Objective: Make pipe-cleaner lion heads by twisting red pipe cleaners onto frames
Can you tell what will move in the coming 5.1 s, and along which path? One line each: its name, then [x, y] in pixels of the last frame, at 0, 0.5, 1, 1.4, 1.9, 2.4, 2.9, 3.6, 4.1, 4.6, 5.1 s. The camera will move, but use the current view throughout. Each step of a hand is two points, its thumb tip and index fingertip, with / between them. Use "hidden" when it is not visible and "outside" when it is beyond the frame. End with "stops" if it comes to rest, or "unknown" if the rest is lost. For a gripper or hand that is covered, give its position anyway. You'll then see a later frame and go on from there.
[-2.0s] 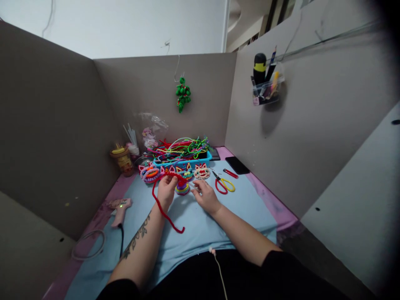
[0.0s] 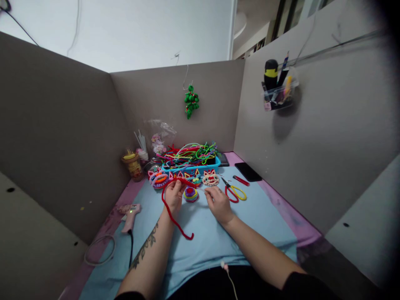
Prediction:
left hand: [180, 180]/[181, 180] [179, 180]/[181, 179] [181, 182]/[183, 180] [184, 182]/[185, 180] [186, 185]/[189, 184] [180, 180]/[182, 179] [178, 180]/[181, 179] [182, 183]/[185, 181] [182, 183]/[185, 182] [181, 181]/[183, 180] [187, 184]/[187, 179]

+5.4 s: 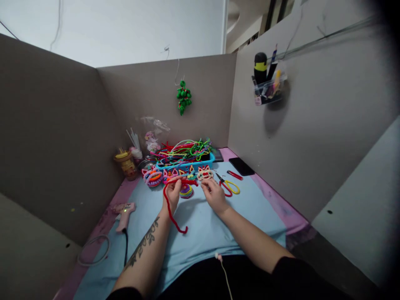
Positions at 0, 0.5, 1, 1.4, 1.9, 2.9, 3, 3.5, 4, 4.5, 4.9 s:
right hand: [204, 185]/[201, 184] [201, 188]/[198, 188] [201, 188]/[196, 185] [198, 190]/[196, 188] [202, 188]/[199, 187] [197, 192]/[193, 187] [196, 192]/[193, 186] [201, 189]/[199, 184] [199, 191]/[197, 187] stops

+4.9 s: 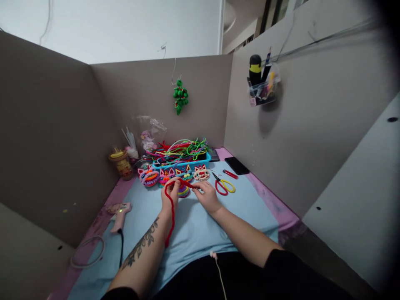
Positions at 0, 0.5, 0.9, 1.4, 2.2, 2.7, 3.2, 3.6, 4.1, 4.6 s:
red pipe cleaner wound on a thin rod: [171, 180] [171, 180] [170, 181] [169, 181] [168, 178] [168, 178] [170, 177] [174, 186] [177, 183] [182, 177]
left hand: [178, 181]/[179, 178] [178, 180]/[179, 178] [178, 179]/[179, 178] [178, 180]/[179, 178] [182, 181]/[182, 184] [179, 180]/[179, 182] [181, 181]/[181, 187] [188, 186]/[187, 183] [166, 175]/[168, 173] [158, 177]/[158, 173]
right hand: [194, 189]/[191, 187] [194, 190]/[192, 190] [191, 192]/[193, 189] [193, 191]/[191, 189] [192, 193]/[193, 194] [191, 193]/[189, 187] [195, 192]/[195, 196] [193, 190]/[191, 184] [204, 182]/[201, 178] [204, 180]/[201, 173]

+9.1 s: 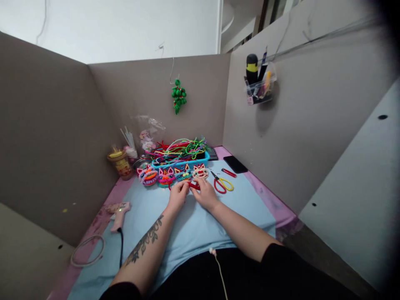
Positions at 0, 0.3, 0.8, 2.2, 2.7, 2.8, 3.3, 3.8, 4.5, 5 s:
red pipe cleaner wound on a thin rod: [193, 186] [191, 183] [192, 184] [193, 183] [193, 183] [192, 184] [179, 181] stops
left hand: [189, 183]/[191, 183] [189, 182]/[190, 180] [189, 183]/[187, 183] [190, 185]/[191, 185] [190, 185]/[193, 186] [188, 183]/[191, 186] [173, 176]/[176, 176] [180, 179]/[179, 177] [176, 178]/[179, 177] [181, 181]/[179, 178]
right hand: [193, 188]/[193, 181] [195, 187]/[192, 185] [196, 186]/[193, 185] [197, 185]/[196, 185] [197, 185]/[197, 186] [196, 186]/[195, 187] [192, 189]/[191, 190] stops

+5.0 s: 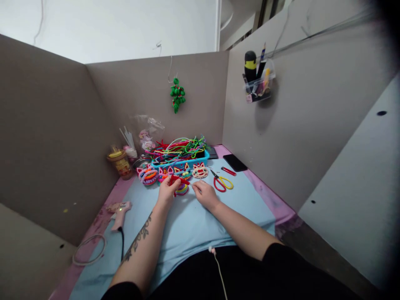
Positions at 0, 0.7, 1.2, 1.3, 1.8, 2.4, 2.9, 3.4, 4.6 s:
red pipe cleaner wound on a thin rod: [179, 179] [180, 180] [180, 181] [183, 185] [187, 183] [193, 181] [192, 181] [194, 186] [193, 186]
left hand: [180, 180]/[179, 177] [177, 178]/[176, 176] [179, 182]/[178, 179] [182, 184]/[181, 181] [183, 181]/[183, 181] [188, 185]/[189, 181] [188, 183]/[188, 182] [191, 185]/[191, 185] [190, 187]/[191, 188]

